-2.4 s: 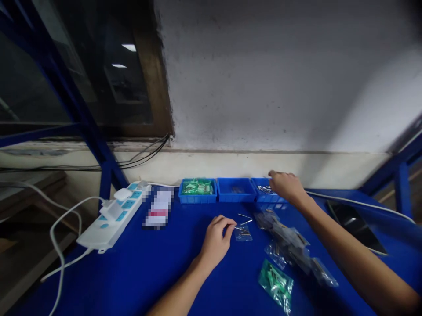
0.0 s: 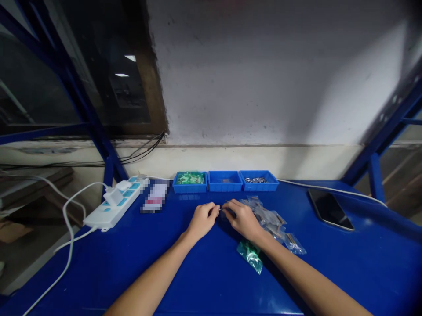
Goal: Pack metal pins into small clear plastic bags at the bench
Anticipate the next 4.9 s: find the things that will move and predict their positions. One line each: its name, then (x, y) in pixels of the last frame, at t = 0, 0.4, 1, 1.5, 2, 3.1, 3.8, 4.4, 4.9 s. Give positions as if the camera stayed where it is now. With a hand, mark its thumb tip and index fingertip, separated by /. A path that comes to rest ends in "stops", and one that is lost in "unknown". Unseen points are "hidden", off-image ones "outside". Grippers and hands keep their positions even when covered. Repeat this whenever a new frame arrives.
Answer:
left hand: (219, 206)/(219, 217) (218, 207)/(221, 205) (217, 206)/(220, 213) (219, 207)/(221, 207) (216, 204)/(218, 206) (216, 204)/(218, 210) (218, 205)/(220, 208) (218, 206)/(220, 209) (217, 204)/(217, 211)

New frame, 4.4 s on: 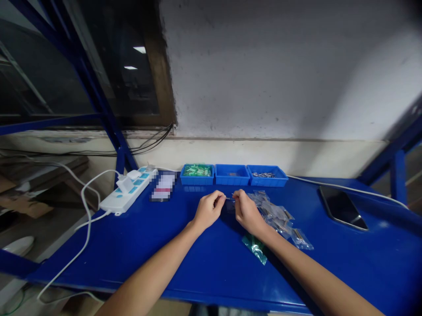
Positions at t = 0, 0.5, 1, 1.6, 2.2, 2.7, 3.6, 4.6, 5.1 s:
left hand: (225, 197)/(226, 201) (223, 195)/(223, 202) (223, 195)/(224, 202) (222, 195)/(222, 198) (226, 200)/(227, 197) (229, 204)/(230, 201) (223, 194)/(221, 204) (223, 195)/(225, 204) (230, 204)/(230, 194)

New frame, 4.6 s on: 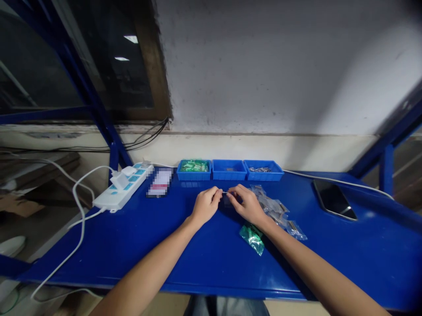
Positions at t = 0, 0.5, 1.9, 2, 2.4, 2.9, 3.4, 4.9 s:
small clear bag of pins: (227, 202) (228, 197) (225, 198) (226, 199) (225, 190) (223, 191) (229, 190) (228, 188)
left hand: (220, 190)/(222, 199) (226, 199)/(227, 189) (222, 202)/(222, 195) (221, 203)/(222, 197) (219, 189)/(222, 193) (220, 189)/(224, 188) (230, 201)/(234, 199) (223, 187)/(225, 190)
right hand: (229, 194)/(227, 196) (234, 188)/(235, 194) (227, 204)/(227, 196) (227, 204)/(227, 198) (230, 192)/(227, 191) (228, 190)/(225, 198) (233, 187)/(233, 184) (233, 195)/(227, 193)

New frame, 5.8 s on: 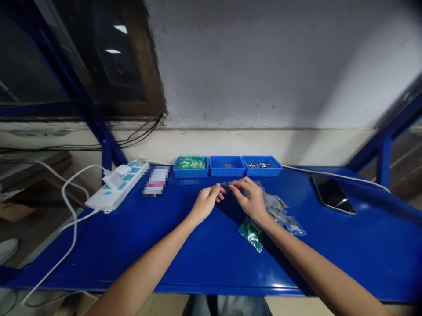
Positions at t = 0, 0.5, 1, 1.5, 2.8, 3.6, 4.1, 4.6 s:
small bag of green parts: (251, 234) (251, 234) (251, 234) (251, 234) (216, 206) (220, 211) stops
pile of clear plastic bags: (276, 210) (276, 210) (276, 210) (259, 198) (227, 208) (232, 211) stops
small clear bag of pins: (226, 187) (225, 187) (265, 148) hidden hidden hidden hidden hidden
thin metal pin: hidden hidden (235, 191) hidden (211, 198) (221, 199) stops
left hand: (219, 184)/(226, 193) (217, 188)/(221, 187) (234, 207)/(236, 201) (238, 213)/(244, 203) (206, 196)/(214, 192) (217, 196)/(222, 193) (218, 197)/(222, 198) (216, 194)/(216, 204)
right hand: (232, 186)/(228, 186) (230, 182)/(224, 193) (267, 150)/(266, 148) (261, 211)/(256, 183) (218, 220)/(214, 196) (225, 202)/(223, 201) (227, 199)/(226, 201) (223, 204)/(222, 200)

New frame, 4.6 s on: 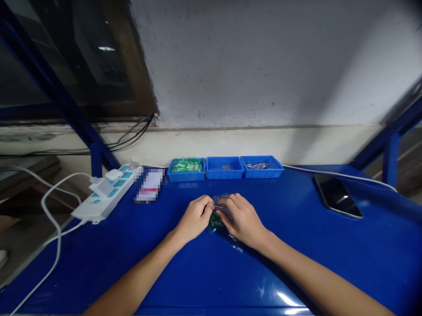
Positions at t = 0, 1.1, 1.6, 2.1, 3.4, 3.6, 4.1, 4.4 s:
right hand: (220, 211)/(219, 208) (222, 210)/(220, 210) (224, 207)/(222, 210) (220, 213)/(217, 209) (224, 207)/(223, 208) (226, 205)/(225, 210) (225, 208)/(223, 209) (224, 208)/(223, 210)

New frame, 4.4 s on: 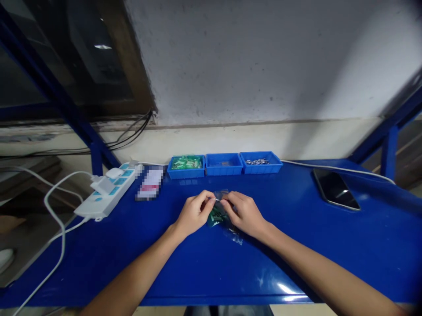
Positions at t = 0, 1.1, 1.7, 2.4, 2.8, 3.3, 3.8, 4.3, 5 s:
thin metal pin: (218, 200) (214, 200) (207, 202) (209, 204) (199, 192) (219, 203) (220, 203) (219, 198) hidden
left hand: (213, 201)/(214, 202) (210, 197)/(208, 209) (200, 197)/(203, 194) (208, 203)/(207, 204) (200, 191)/(199, 191) (215, 201)/(216, 202) (216, 201)/(217, 203) (211, 198)/(214, 196) (214, 202)/(211, 213)
right hand: (222, 203)/(222, 205) (222, 202)/(223, 202) (256, 186)/(255, 184) (244, 183)/(249, 188) (236, 189)/(237, 191) (224, 205)/(222, 205) (223, 203)/(222, 206) (226, 198)/(225, 202) (221, 205)/(220, 209)

